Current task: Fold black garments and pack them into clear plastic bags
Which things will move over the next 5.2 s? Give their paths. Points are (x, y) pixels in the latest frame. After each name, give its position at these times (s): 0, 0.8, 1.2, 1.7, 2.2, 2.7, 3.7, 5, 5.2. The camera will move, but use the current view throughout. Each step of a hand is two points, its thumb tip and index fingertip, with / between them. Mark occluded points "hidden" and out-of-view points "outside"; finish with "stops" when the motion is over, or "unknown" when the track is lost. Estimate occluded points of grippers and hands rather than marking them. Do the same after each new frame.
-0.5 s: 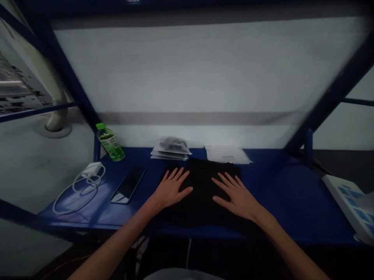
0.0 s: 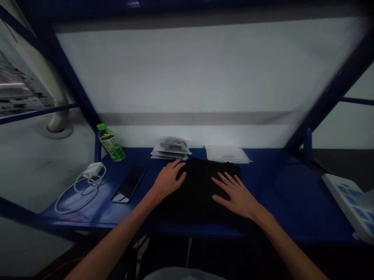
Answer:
black garment: hidden hidden (190, 173) (191, 174) (191, 174) (193, 173) (198, 172) (196, 177) (198, 189)
clear plastic bag: (172, 145) (172, 147) (187, 171) (187, 172) (189, 173) (190, 172) (197, 170) (195, 173) (195, 175)
left hand: (185, 173)/(186, 163) (176, 149)/(182, 142) (184, 180)/(197, 171) (186, 183)/(197, 172) (198, 190)/(204, 181) (198, 186)/(200, 188) (188, 184)/(194, 178) (193, 193)/(204, 181) (187, 207)/(205, 195)

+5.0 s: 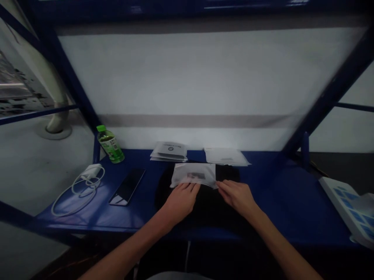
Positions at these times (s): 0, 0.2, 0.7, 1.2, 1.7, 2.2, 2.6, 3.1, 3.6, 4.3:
black garment: (195, 180) (197, 192) (202, 197) (202, 198) (203, 197) (203, 197) (203, 197) stops
clear plastic bag: (194, 175) (194, 177) (201, 175) (226, 159) (223, 161) (228, 157) stops
left hand: (192, 196)/(203, 184) (186, 210)/(204, 197) (175, 215)/(202, 196) (181, 210)/(205, 194) (188, 217)/(205, 196) (187, 217)/(204, 196) (191, 210)/(203, 194) (218, 189)/(212, 189) (240, 186)/(231, 178) (233, 181)/(230, 180)
right hand: (220, 187)/(216, 186) (220, 185)/(218, 186) (228, 178)/(227, 179) (235, 176)/(235, 177) (230, 177)/(224, 172) (247, 165)/(243, 164) (245, 166)/(239, 162) (245, 169)/(239, 163) (246, 170)/(240, 166) (245, 172)/(240, 167)

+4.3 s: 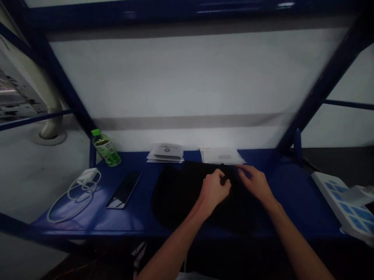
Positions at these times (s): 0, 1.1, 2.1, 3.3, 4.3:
left hand: (228, 180)/(226, 179) (209, 188)/(205, 179) (158, 177)/(156, 181) (173, 178)/(176, 177) (175, 190)/(172, 196)
right hand: (240, 170)/(236, 166) (224, 184)/(220, 179) (226, 183)/(222, 178) (230, 196)/(230, 191) (246, 215)/(236, 207)

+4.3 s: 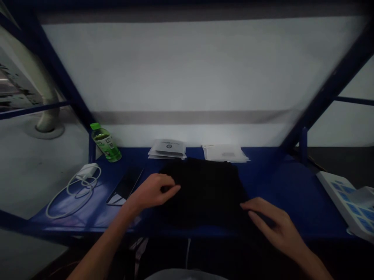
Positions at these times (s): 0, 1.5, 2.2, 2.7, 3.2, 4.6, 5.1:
clear plastic bag with round logo: (169, 146) (169, 146) (169, 146) (169, 146) (169, 146) (183, 170) (188, 174)
left hand: (178, 187)/(174, 194) (193, 179)/(194, 169) (191, 194)/(192, 174) (191, 194)/(192, 174) (190, 189)/(191, 173) (185, 183)/(197, 174) (191, 189)/(200, 181)
right hand: (252, 215)/(241, 206) (224, 169)/(221, 165) (213, 196)/(210, 176) unknown

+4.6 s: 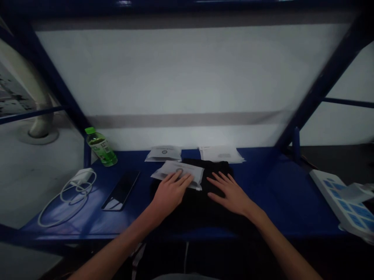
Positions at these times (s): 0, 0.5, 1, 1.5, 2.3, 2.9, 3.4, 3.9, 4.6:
black garment: (182, 179) (184, 183) (183, 182) (192, 179) (193, 180) (196, 182) (196, 192) stops
clear plastic bag with round logo: (179, 173) (184, 176) (184, 175) (191, 173) (192, 172) (195, 171) (193, 171) (197, 167) (216, 154)
left hand: (182, 186)/(194, 176) (187, 191)/(197, 183) (204, 195)/(205, 194) (174, 184)/(177, 182) (187, 187)/(193, 179) (196, 180)/(201, 174) (192, 210)/(198, 193) (191, 217)/(198, 199) (191, 217)/(198, 199)
right hand: (210, 196)/(207, 178) (211, 194)/(204, 190) (213, 193)/(206, 191) (219, 188)/(211, 185) (221, 187)/(213, 185) (221, 187)/(213, 186) (220, 183)/(216, 182) (222, 181)/(216, 172) (236, 156)/(232, 153)

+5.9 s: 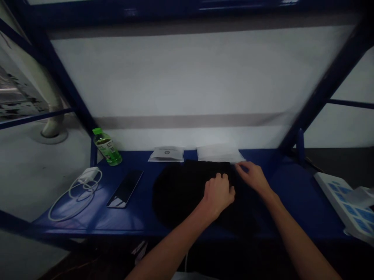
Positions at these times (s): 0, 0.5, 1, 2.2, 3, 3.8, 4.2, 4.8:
left hand: (233, 188)/(227, 182) (203, 168)/(204, 165) (185, 173)/(186, 167) (157, 178)/(160, 176) (174, 179)/(177, 174) (163, 214)/(168, 214) (179, 181)/(182, 182) (189, 160)/(190, 161)
right hand: (237, 165)/(235, 167) (237, 165)/(234, 167) (232, 169)/(229, 169) (233, 169)/(231, 170) (225, 198)/(226, 190) (246, 226)/(234, 220) (252, 198)/(242, 191) (233, 164)/(230, 164)

